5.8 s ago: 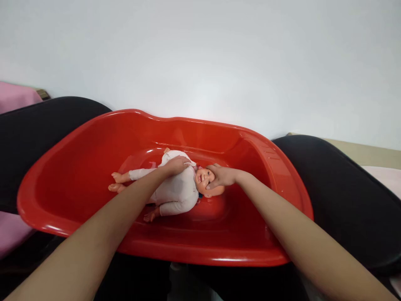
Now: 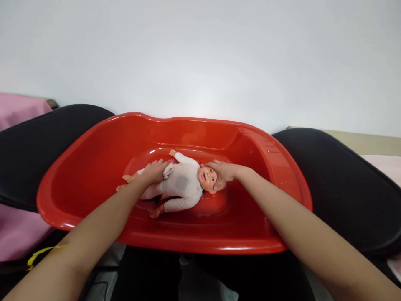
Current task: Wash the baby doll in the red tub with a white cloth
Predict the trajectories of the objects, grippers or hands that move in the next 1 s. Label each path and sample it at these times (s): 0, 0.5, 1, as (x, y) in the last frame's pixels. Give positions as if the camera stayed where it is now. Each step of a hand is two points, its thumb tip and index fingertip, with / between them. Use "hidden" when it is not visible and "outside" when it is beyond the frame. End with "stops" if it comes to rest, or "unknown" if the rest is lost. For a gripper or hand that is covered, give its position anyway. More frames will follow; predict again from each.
white cloth: (168, 171) (172, 162) (160, 159)
baby doll with white body: (177, 182) (181, 174) (182, 174)
left hand: (171, 173)/(171, 166) (172, 163)/(173, 160) (165, 167)/(158, 157)
right hand: (215, 193)/(204, 167) (217, 187)/(215, 168) (217, 187)/(214, 168)

